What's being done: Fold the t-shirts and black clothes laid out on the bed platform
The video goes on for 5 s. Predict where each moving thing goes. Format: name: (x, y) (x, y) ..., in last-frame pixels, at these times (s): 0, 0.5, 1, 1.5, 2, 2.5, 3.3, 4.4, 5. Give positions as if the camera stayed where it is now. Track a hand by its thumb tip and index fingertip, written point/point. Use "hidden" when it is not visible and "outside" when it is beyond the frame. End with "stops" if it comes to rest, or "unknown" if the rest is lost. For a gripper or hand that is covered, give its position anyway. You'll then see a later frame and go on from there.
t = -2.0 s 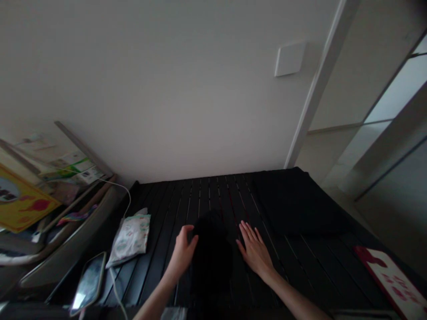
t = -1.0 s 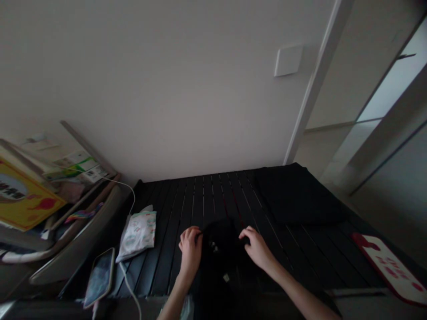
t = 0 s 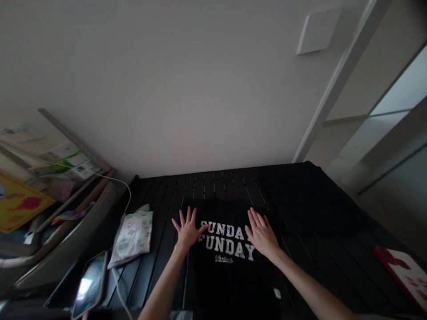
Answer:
black t-shirt with white lettering: (227, 249) (225, 228) (225, 232) (224, 237) (224, 235) (225, 235) (223, 230) (237, 230) (234, 229)
left hand: (206, 225)/(195, 209) (195, 213)/(186, 203) (210, 257)/(214, 256) (208, 269)/(206, 251) (206, 266)/(206, 250) (205, 265)/(205, 250) (180, 242)/(182, 231) (226, 218)/(227, 203) (282, 271)/(279, 256)
right hand: (247, 227)/(248, 212) (239, 205)/(237, 193) (243, 214)/(244, 206) (252, 232)/(252, 222) (251, 233)/(252, 222) (252, 233)/(252, 221) (216, 267)/(211, 243) (225, 284)/(230, 256) (260, 203)/(257, 199)

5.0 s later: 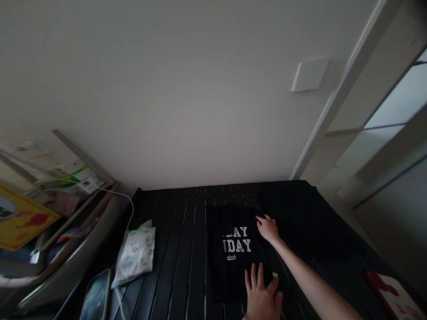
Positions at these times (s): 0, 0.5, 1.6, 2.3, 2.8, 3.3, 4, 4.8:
black t-shirt with white lettering: (236, 249) (231, 248) (238, 272) (236, 255) (233, 253) (237, 255) (301, 218) (304, 218)
left hand: (282, 297)/(279, 279) (252, 287)/(250, 269) unknown
right hand: (260, 222)/(257, 217) (244, 212)/(240, 207) outside (249, 244)/(244, 230) (237, 253)/(237, 237) (262, 265)/(260, 263) (333, 222)/(336, 212) (263, 258)/(262, 241)

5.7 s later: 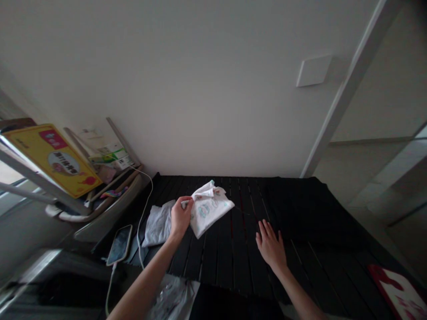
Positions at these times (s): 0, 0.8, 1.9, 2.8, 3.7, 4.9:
white patterned t-shirt: (210, 208) (225, 218) (216, 234) (231, 233) (231, 253) (217, 260)
left hand: (192, 203)/(190, 200) (227, 220)/(229, 221) (192, 247)/(196, 249) (220, 221)/(211, 203) (207, 245)/(207, 245) (190, 236)/(190, 240)
right hand: (258, 234)/(259, 223) (259, 234)/(260, 222) (215, 229)/(220, 223) (244, 217)/(244, 209) (256, 231)/(252, 230) (255, 246)/(261, 251)

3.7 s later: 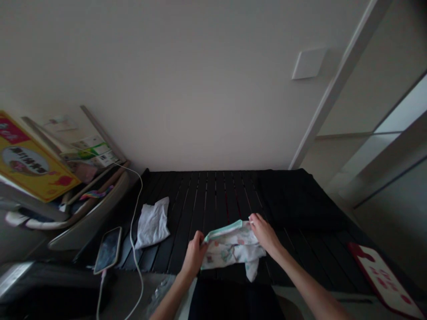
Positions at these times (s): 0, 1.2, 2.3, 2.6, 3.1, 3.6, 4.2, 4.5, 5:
white patterned t-shirt: (232, 247) (223, 257) (225, 213) (225, 219) (227, 222) (229, 221) (236, 223) (231, 226) (227, 226)
left hand: (207, 241)/(206, 241) (191, 234)/(191, 238) (206, 219)/(207, 210) (206, 249)/(209, 250) (196, 210)/(194, 203) (204, 197)/(202, 190) (234, 207)/(230, 195) (227, 209)/(225, 197) (265, 250)/(262, 233)
right hand: (254, 223)/(250, 223) (258, 238)/(264, 243) (254, 226)/(250, 226) (259, 242)/(253, 240) (203, 289)/(191, 258) (199, 269)/(203, 241) (241, 231)/(245, 216) (244, 202)/(247, 194) (249, 197)/(245, 194)

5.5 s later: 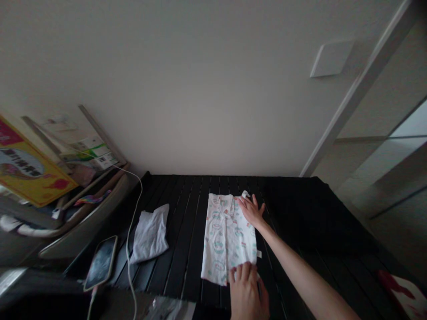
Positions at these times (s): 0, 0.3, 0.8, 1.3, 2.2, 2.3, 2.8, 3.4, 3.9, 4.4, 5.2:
white patterned t-shirt: (230, 239) (223, 237) (222, 238) (225, 261) (223, 233) (223, 234) (248, 231) (330, 217) stops
gray buttoned t-shirt: (151, 234) (151, 234) (151, 234) (151, 234) (151, 234) (151, 234) (151, 234) (151, 234) (149, 232) (211, 214) (222, 240)
left hand: (257, 279)/(259, 268) (221, 280)/(222, 261) (214, 292)/(222, 267) (205, 316)/(219, 310) (212, 236)/(209, 223) (210, 240)/(207, 228) (249, 242)/(243, 219) (280, 248)/(271, 221) (169, 236)/(164, 226) (186, 209)/(188, 210) (225, 231)/(226, 225)
right hand: (239, 201)/(238, 197) (219, 207)/(220, 195) (225, 246)/(221, 227) outside (232, 236)/(236, 222) (239, 236)/(245, 228) (270, 228)/(264, 224) (290, 236)/(294, 222) (263, 251)/(265, 234) (263, 251)/(265, 235) (251, 249)/(252, 245)

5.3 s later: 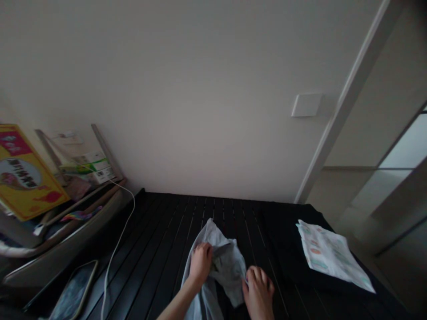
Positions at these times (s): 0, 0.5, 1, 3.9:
gray buttoned t-shirt: (215, 268) (219, 261) (215, 246) (231, 295)
left hand: (211, 248)/(213, 251) (195, 236)/(198, 229) (200, 225)/(198, 215) (225, 252)/(225, 234)
right hand: (248, 278)/(246, 275) (237, 254)/(236, 246) (229, 238)/(230, 225) unknown

